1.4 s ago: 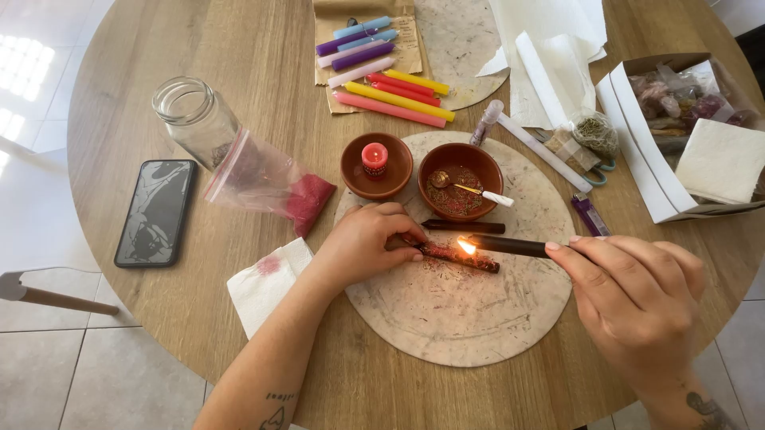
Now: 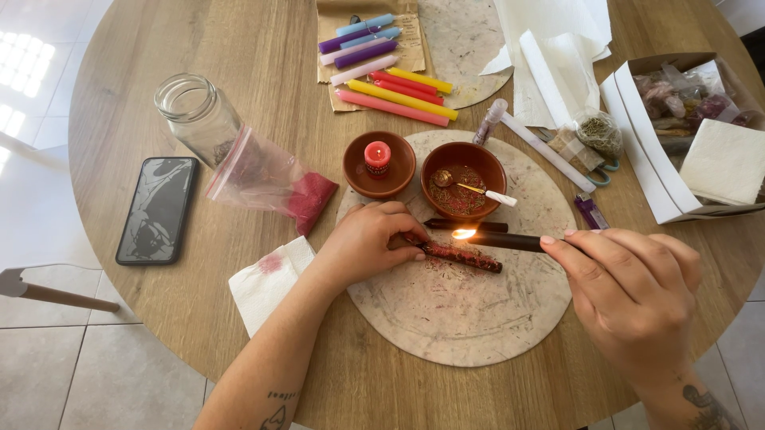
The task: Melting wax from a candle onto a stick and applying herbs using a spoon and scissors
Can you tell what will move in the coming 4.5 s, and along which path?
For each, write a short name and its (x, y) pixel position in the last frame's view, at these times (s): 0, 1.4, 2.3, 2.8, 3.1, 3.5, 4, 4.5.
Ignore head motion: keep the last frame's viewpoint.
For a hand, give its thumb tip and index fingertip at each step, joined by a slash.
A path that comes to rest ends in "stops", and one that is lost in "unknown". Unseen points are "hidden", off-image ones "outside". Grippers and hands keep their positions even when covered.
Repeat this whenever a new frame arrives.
long black candle: (521, 242) (514, 241) (511, 239) (514, 238) (516, 238) (511, 238) stops
right hand: (562, 236)/(549, 241) (558, 235)/(542, 238) (554, 232)/(537, 238) (555, 228)/(542, 236) (561, 230)/(542, 237) (552, 230)/(537, 236) stops

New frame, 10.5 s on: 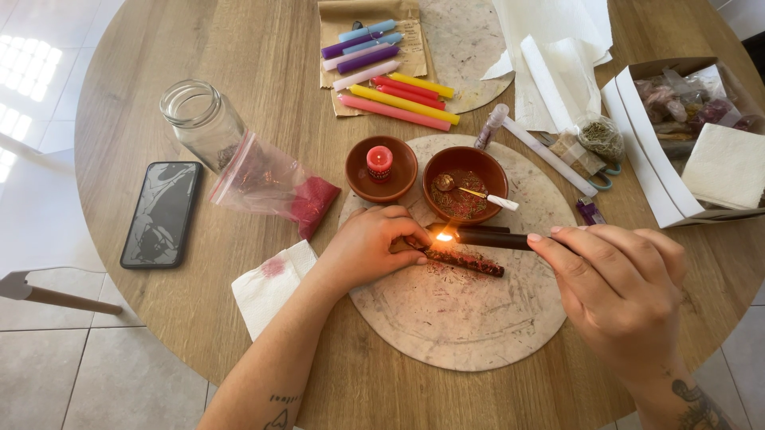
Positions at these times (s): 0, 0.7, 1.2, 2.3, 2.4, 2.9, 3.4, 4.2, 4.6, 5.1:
long black candle: (510, 241) (531, 246) (529, 246) (546, 255) (546, 255) (546, 255) (558, 261) stops
right hand: (549, 237)/(537, 240) (571, 243)/(559, 246) (570, 242)/(556, 247) (594, 251)/(576, 257) (596, 251)/(576, 258) (592, 252)/(574, 258) (605, 259)/(587, 265) (612, 265)/(593, 267) stops

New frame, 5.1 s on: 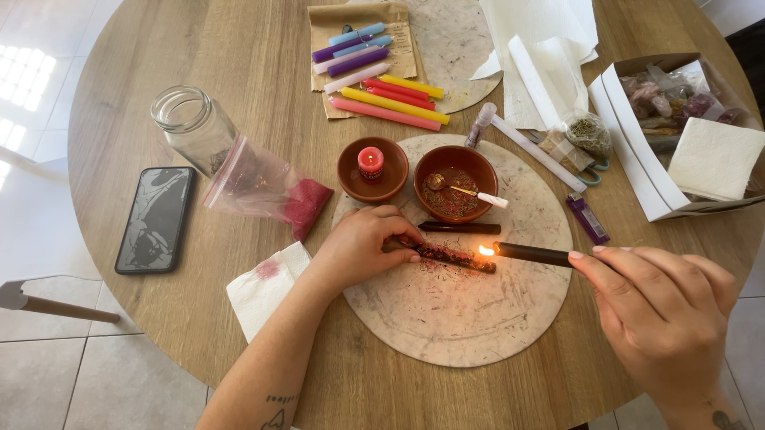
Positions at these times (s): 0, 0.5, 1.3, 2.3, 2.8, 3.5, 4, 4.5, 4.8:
long black candle: (551, 257) (562, 260) (571, 262) (574, 262) (573, 262) (567, 261) (549, 256) (547, 283) (497, 276)
left hand: (417, 258)/(419, 243) (417, 258)/(420, 243) (416, 258)/(420, 243) (417, 258)/(420, 243) (418, 258)/(420, 243) (416, 259)/(417, 244) (415, 259)/(420, 242) (420, 263)/(420, 241) (486, 259)/(501, 227)
right hand: (596, 256)/(579, 258) (613, 258)/(591, 263) (618, 260)/(601, 265) (624, 259)/(603, 265) (620, 256)/(601, 263) (616, 256)/(598, 263) (564, 275)/(561, 250) (566, 298)/(540, 280) (486, 295)/(504, 271)

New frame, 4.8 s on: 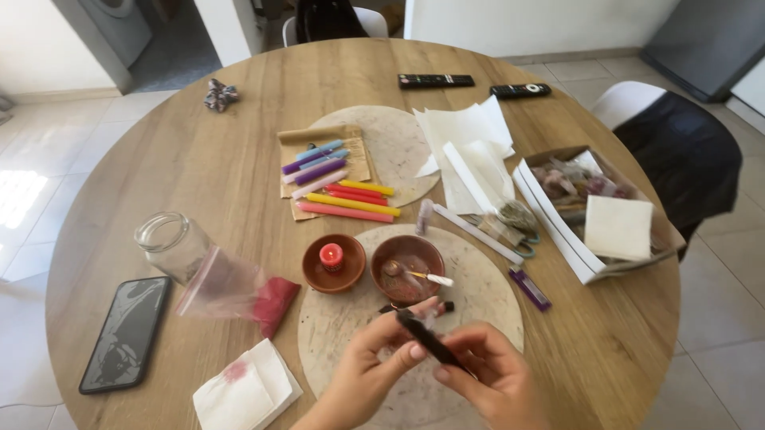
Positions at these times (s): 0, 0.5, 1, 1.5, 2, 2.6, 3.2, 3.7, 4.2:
long black candle: (441, 351) (412, 333) (413, 332) (410, 352) (427, 351) (428, 350) (307, 365) (300, 363) (297, 361)
teal-handled scissors: (514, 245) (519, 240) (562, 259) (575, 312) (503, 350) (503, 344) (515, 320) (524, 321) (524, 321)
left hand: (420, 338)/(434, 307) (421, 299)/(426, 308) (434, 321)/(426, 313) (441, 331)/(433, 315) (449, 339)/(441, 322) (449, 343)/(442, 323) (336, 348)/(323, 343) (340, 350)/(325, 343) (336, 350)/(318, 341)
right hand: (440, 371)/(453, 346) (530, 243)/(526, 231) (583, 270)/(579, 251) (572, 345)/(561, 307) (505, 381)/(493, 338) (508, 377)/(496, 338) (529, 322)/(527, 316) (536, 213)/(530, 218) (538, 215)/(532, 217)

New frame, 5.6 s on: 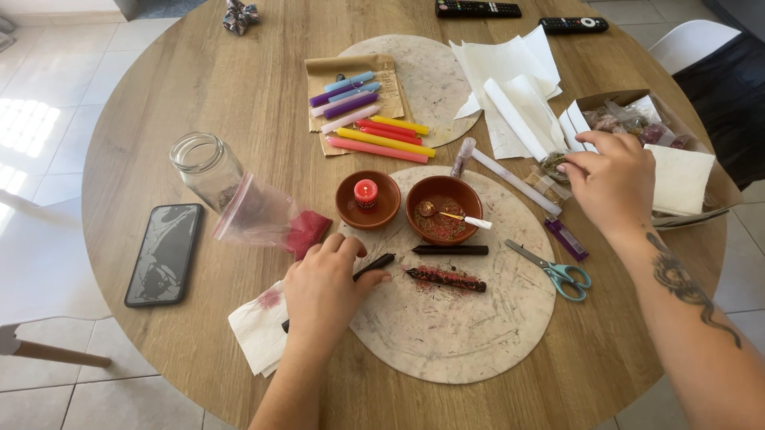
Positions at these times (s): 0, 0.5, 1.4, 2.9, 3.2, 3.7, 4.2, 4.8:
long black candle: (343, 290) (326, 306) stops
gold spoon with white handle: (455, 216) (455, 216) hidden (465, 191) (474, 215) (454, 202) (472, 213) (458, 195)
left hand: (389, 273)/(358, 259) (450, 205)/(457, 189) (436, 209)/(433, 211) (435, 212)/(432, 213) (405, 213)/(406, 217) (396, 213)/(403, 216) (393, 215)/(404, 217) (391, 217)/(404, 217)
right hand: (565, 165)/(566, 157) (455, 211)/(458, 206) (453, 212)/(460, 213) (475, 196)/(473, 192) (489, 211)/(479, 214) (460, 199)/(451, 198) (482, 206)/(476, 207) (463, 199)/(459, 190)

